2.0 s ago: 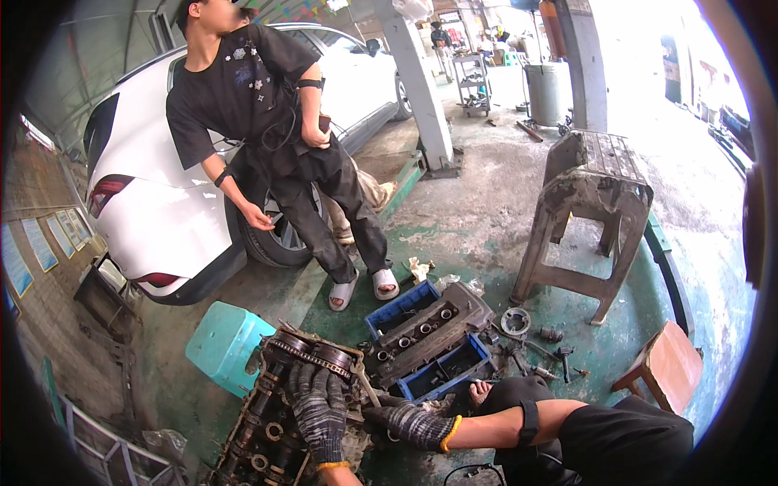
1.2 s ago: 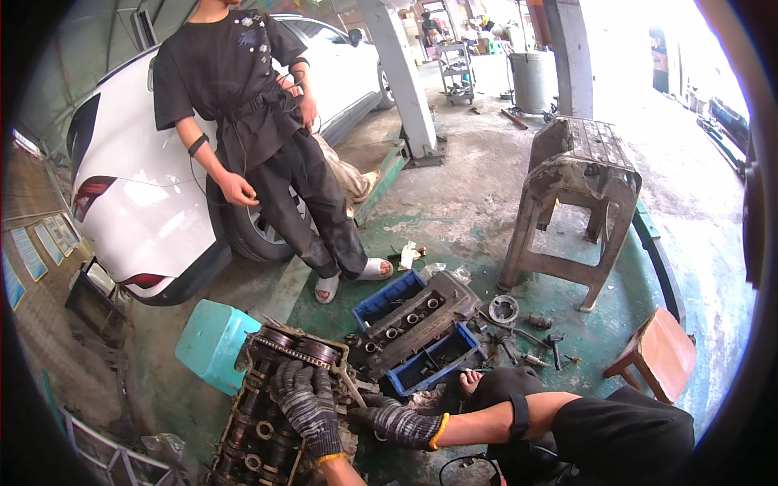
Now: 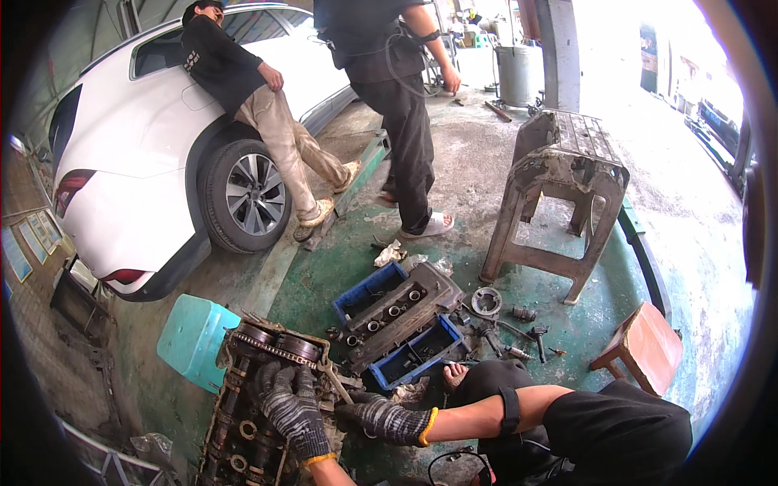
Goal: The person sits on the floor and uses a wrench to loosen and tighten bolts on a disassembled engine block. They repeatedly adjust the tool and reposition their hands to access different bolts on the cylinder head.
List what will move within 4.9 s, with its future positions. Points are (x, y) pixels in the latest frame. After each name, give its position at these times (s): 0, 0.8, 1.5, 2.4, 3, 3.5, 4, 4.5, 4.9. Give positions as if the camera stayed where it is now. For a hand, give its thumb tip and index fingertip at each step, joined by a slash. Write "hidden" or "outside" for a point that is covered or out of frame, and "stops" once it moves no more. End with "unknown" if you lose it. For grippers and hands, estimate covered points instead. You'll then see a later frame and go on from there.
metal combination wrench: (343, 394) (343, 393) (332, 392) (343, 382) (297, 400) (278, 396) (272, 397) (257, 401) (254, 403)
left hand: (299, 371)/(286, 367) (303, 372)/(287, 365) (298, 361)/(285, 359) (277, 368)/(269, 364) (257, 409)/(247, 397) (285, 426)/(288, 423) (276, 428)/(277, 415) (253, 431)/(261, 428) (249, 429)/(255, 426)
right hand: (332, 401)/(333, 403) (334, 403)/(333, 404) (337, 424)/(325, 419) (353, 403)/(340, 397) (298, 412)/(291, 406) (271, 389)/(271, 398) (273, 400)/(274, 401) (271, 419)/(266, 405) (282, 432)/(248, 409)

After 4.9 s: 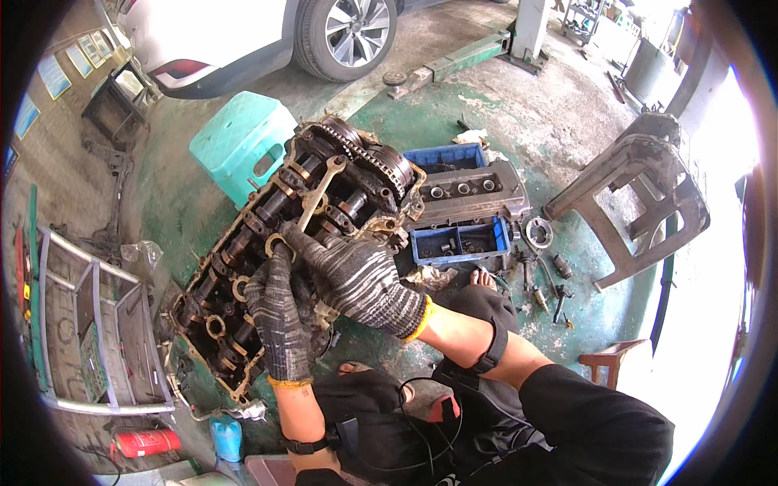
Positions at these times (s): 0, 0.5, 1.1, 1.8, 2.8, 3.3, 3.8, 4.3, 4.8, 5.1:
metal combination wrench: (306, 215) (328, 216) (357, 211) (360, 199) (355, 223) (333, 222) (321, 213) (383, 180) (375, 192) (346, 209)
left hand: (284, 248)/(291, 247) (316, 262)/(315, 260) (316, 198)/(328, 216) (281, 178)/(276, 167) (342, 189)/(337, 178) (283, 198)/(271, 181) (265, 213)/(258, 194) (266, 209)/(255, 191) (280, 228)/(274, 214) (288, 236)/(283, 219)
right hand: (321, 263)/(295, 220) (333, 252)/(309, 233) (367, 223)/(359, 201) (359, 204)/(345, 223) (363, 260)/(349, 227) (327, 229)/(323, 227) (321, 244)/(318, 226) (396, 188)/(385, 198) (377, 204)/(362, 216) (343, 224)/(338, 219)

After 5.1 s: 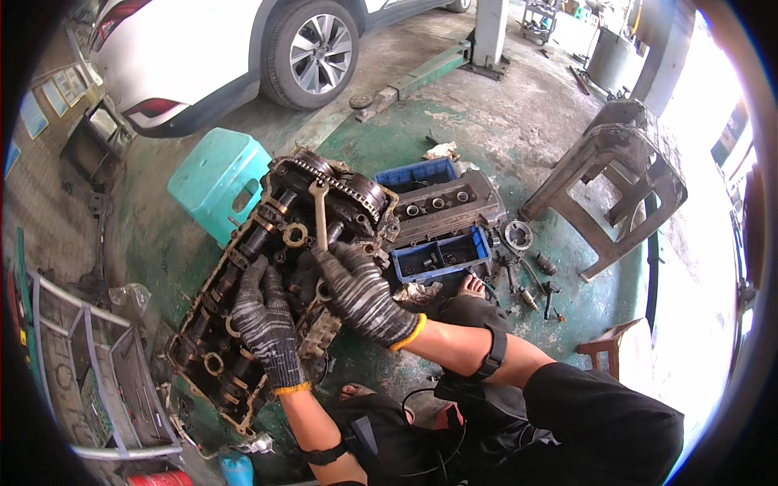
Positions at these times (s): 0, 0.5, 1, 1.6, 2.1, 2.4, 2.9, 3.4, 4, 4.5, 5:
metal combination wrench: (322, 239) (302, 246) (308, 247) (348, 227) (373, 189) (342, 228) (324, 250) (316, 250) (307, 248) (314, 228) (321, 237)
left hand: (270, 271)/(263, 255) (255, 278)/(256, 260) (269, 281)/(261, 262) (269, 278)/(261, 262) (265, 279)/(257, 266) (266, 277)/(259, 263) (273, 273)/(265, 259) (271, 274)/(263, 261) (269, 278)/(263, 263) unknown
right hand: (321, 254)/(316, 249) (292, 273)/(294, 256) (302, 258)/(301, 255) (347, 236)/(344, 244) (376, 197)/(366, 204) (340, 239)/(337, 243) (317, 264)/(316, 264) (310, 265)/(308, 266) (298, 258)/(295, 257) (310, 243)/(306, 232) (353, 216)/(346, 204)

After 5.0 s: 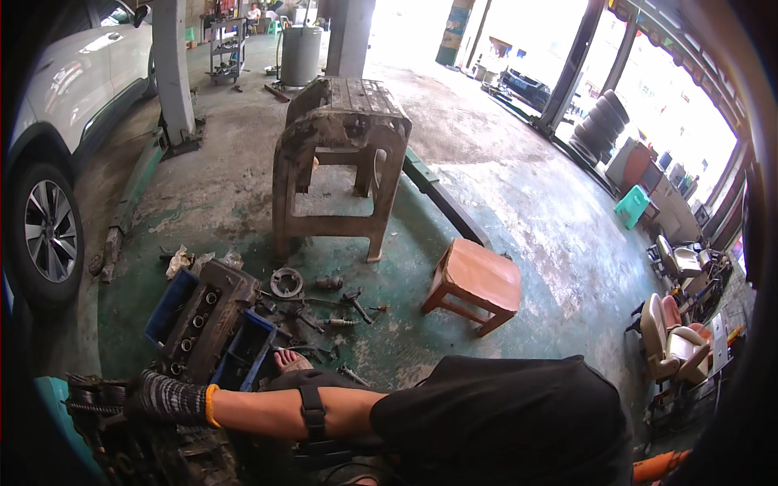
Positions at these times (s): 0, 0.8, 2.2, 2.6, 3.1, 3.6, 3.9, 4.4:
metal combination wrench: (138, 447) (152, 457) (142, 468) (139, 464) (133, 439) (135, 427) (137, 433) (143, 446)
right hand: (133, 417)/(123, 410) (175, 468)/(157, 456) (141, 475)/(141, 471) (136, 470)/(142, 476) (135, 443)/(139, 450) (140, 422)/(144, 421) (144, 438)/(145, 438) (151, 452)/(155, 452)

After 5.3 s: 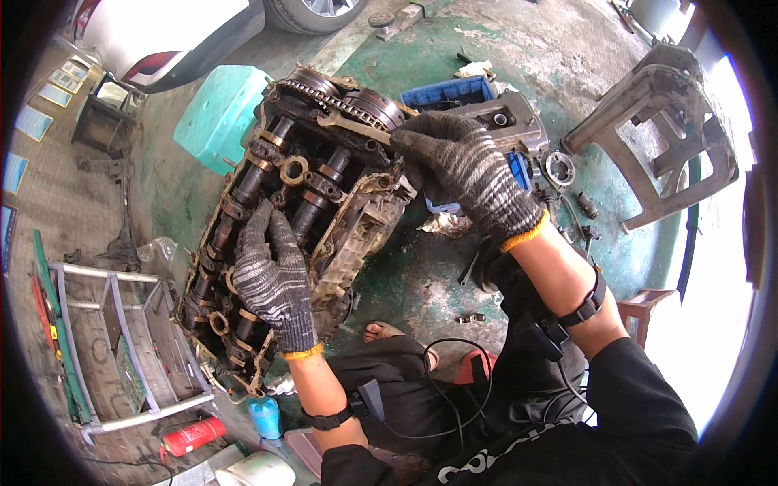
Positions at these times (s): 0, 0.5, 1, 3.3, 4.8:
metal combination wrench: (383, 139) (347, 170) (317, 182) (346, 194) (370, 161)
left hand: (274, 216)/(264, 203) (274, 216)/(264, 203) (276, 219)/(266, 205) (302, 214)/(289, 179) (323, 210)/(300, 192)
right hand: (394, 134)/(392, 137) (354, 180)/(353, 173) (314, 192)/(314, 185) (380, 231)/(351, 194) (391, 167)/(376, 160)

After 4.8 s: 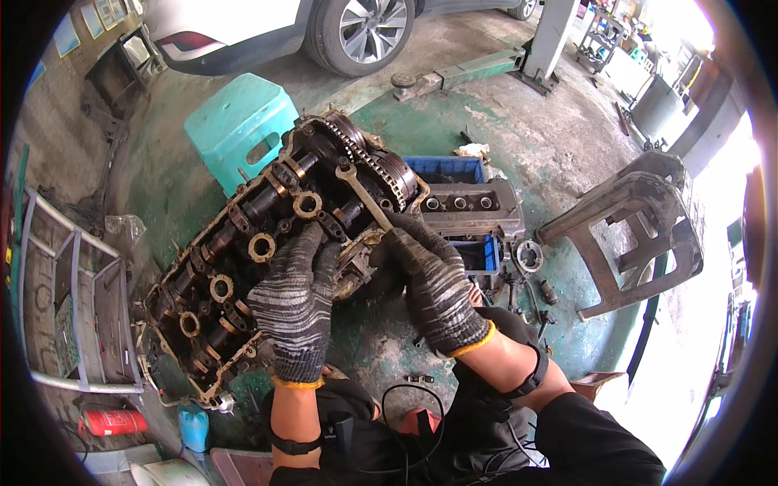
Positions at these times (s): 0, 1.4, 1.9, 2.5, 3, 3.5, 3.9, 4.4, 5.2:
metal combination wrench: (381, 216) (333, 226) (339, 220) (398, 201) (375, 219) (356, 223) (357, 220) (332, 224) (385, 198)
left hand: (328, 248)/(312, 226) (276, 247)/(269, 230) stops
right hand: (400, 227)/(384, 217) (323, 244)/(318, 238) (323, 232)/(318, 234) (426, 204)/(411, 213) (389, 226)/(376, 227) (355, 240)/(346, 240) (361, 236)/(348, 235) (323, 234)/(313, 234) (400, 204)/(388, 212)

